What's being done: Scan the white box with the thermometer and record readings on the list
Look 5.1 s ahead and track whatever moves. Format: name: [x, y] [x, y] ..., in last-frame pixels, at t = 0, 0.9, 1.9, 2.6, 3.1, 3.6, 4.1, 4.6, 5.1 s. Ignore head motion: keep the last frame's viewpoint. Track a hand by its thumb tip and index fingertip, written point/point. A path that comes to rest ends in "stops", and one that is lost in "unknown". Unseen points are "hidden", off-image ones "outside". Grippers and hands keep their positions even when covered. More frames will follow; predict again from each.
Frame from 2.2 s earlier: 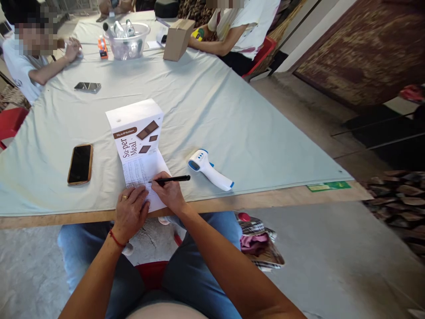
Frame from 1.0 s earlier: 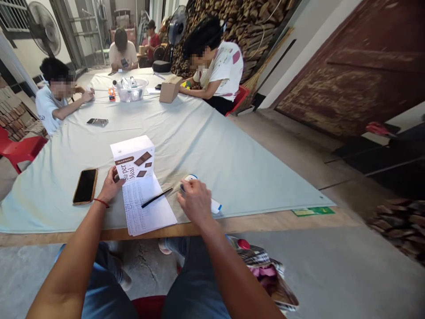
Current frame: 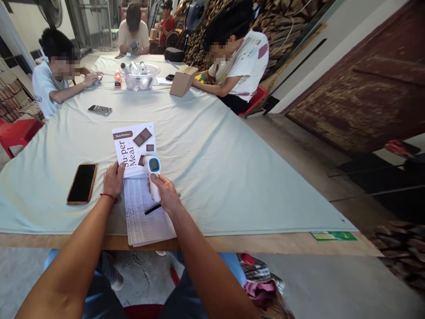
black pen: [155, 207] [155, 207] [159, 201] [177, 212] stops
white and blue infrared thermometer: [153, 175] [184, 191] [210, 203] stops
white Super Meal box: [135, 150] [135, 148] [143, 158] stops
left hand: [122, 163]/[125, 166] [121, 162]/[123, 164] [127, 183]/[126, 175] [147, 230]/[150, 222] stops
right hand: [151, 173]/[151, 180] [179, 194]/[173, 192] [172, 199]/[167, 199] [154, 215]/[156, 215] stops

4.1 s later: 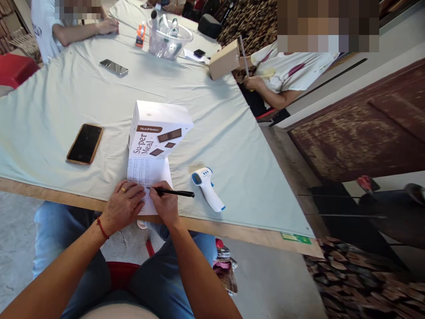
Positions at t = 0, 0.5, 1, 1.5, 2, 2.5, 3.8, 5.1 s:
black pen: [171, 191] [174, 192] [173, 192] [173, 191] [172, 192] [174, 191] [166, 167] [166, 167]
white and blue infrared thermometer: [207, 188] [207, 188] [207, 188] [207, 188] [207, 188] [207, 188] [204, 180] [173, 116]
white Super Meal box: [159, 130] [159, 130] [159, 130] [159, 130] [159, 130] [159, 130] hidden [144, 113]
right hand: [151, 189]/[153, 190] [154, 188]/[154, 189] [153, 188]/[154, 189] [153, 188]/[154, 189] [153, 189]/[153, 190] [154, 188]/[155, 189] [197, 184]/[206, 177] [168, 121]/[157, 134]

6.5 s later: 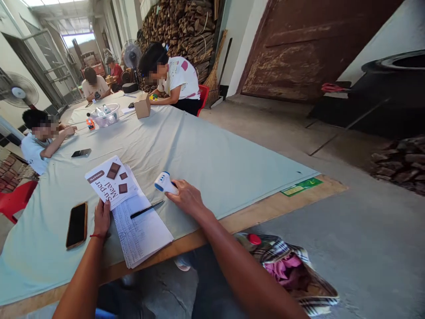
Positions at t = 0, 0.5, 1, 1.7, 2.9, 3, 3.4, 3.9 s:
black pen: [147, 209] [147, 216] [152, 230] [151, 238] [157, 234] stops
white and blue infrared thermometer: [168, 186] [184, 199] stops
white Super Meal box: [112, 182] [122, 186] [129, 188] stops
left hand: [108, 201]/[110, 197] [117, 209]/[114, 201] [123, 214]/[118, 202] stops
right hand: [167, 192]/[169, 185] [163, 208]/[162, 209] [147, 234]/[149, 233] [145, 241]/[147, 241] [148, 239]/[149, 238] stops

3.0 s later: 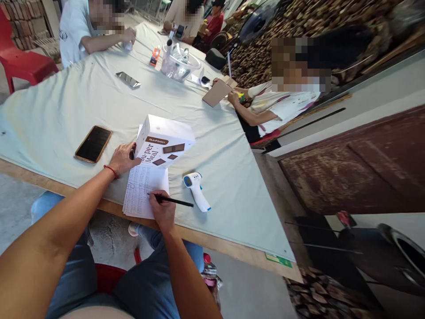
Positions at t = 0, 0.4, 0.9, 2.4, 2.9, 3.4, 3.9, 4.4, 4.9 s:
black pen: [171, 199] [171, 200] [170, 199] [174, 201] [171, 199] [185, 198] [185, 172] stops
white and blue infrared thermometer: [196, 191] [196, 191] [196, 191] [196, 191] [196, 191] [196, 191] [194, 179] [194, 142] [175, 138]
white Super Meal box: [163, 142] [163, 142] [162, 142] [163, 142] [163, 142] [159, 137] [150, 127] [149, 126] [146, 124]
left hand: [138, 160]/[139, 148] [138, 160]/[139, 147] [138, 160]/[139, 147] [138, 160]/[140, 147] [139, 160]/[139, 148] [138, 151]/[135, 141] [135, 139]/[135, 139] [137, 137]/[134, 135] [136, 139]/[133, 140]
right hand: [152, 194]/[150, 195] [151, 194]/[149, 194] [151, 194]/[149, 194] [154, 194]/[151, 195] [152, 194]/[151, 195] [173, 188]/[169, 184] [180, 178]/[185, 169] [187, 142]/[179, 148] [169, 138]/[164, 147]

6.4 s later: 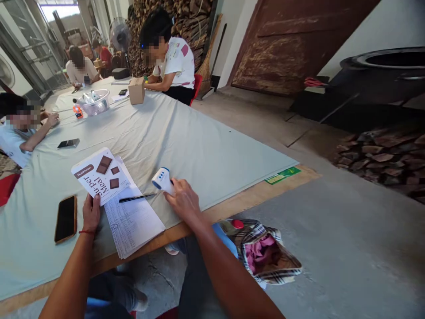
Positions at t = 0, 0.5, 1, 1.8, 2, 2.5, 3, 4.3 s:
black pen: [137, 198] [133, 204] [135, 233] [130, 238] [130, 237] [132, 237] [132, 237] [135, 235]
white and blue infrared thermometer: [166, 184] [174, 194] stops
white Super Meal box: [100, 175] [112, 181] [119, 179] stops
left hand: [98, 196]/[99, 193] [106, 202]/[102, 194] [118, 206]/[105, 193] [122, 208]/[106, 193] stops
right hand: [165, 193]/[167, 182] [152, 202]/[150, 199] [145, 224]/[148, 223] [140, 234]/[140, 233] stops

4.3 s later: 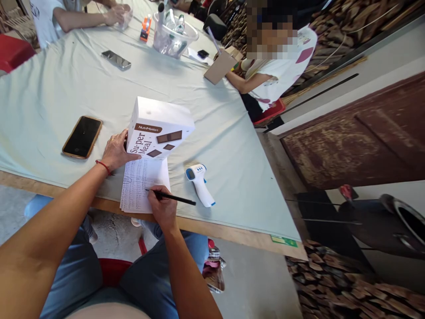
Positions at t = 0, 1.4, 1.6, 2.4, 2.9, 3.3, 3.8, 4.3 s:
black pen: [172, 197] [159, 159] [165, 153] stops
white and blue infrared thermometer: [200, 184] [200, 184] [197, 173] [171, 114] [173, 115] [190, 118] [202, 169] [195, 167]
white Super Meal box: [159, 129] [143, 119] [142, 117] [140, 113] [139, 110] [139, 110] [143, 108] [144, 109]
left hand: [137, 158]/[132, 133] [127, 135]/[123, 126] [127, 131]/[126, 128] [128, 129]/[128, 128] [130, 128]/[127, 128] stops
right hand: [151, 192]/[148, 192] [165, 167]/[162, 165] [181, 168]/[193, 159] [158, 117]/[153, 124] [158, 120]/[152, 126] [173, 130]/[165, 130] [189, 172]/[180, 169] [186, 170]/[190, 163]

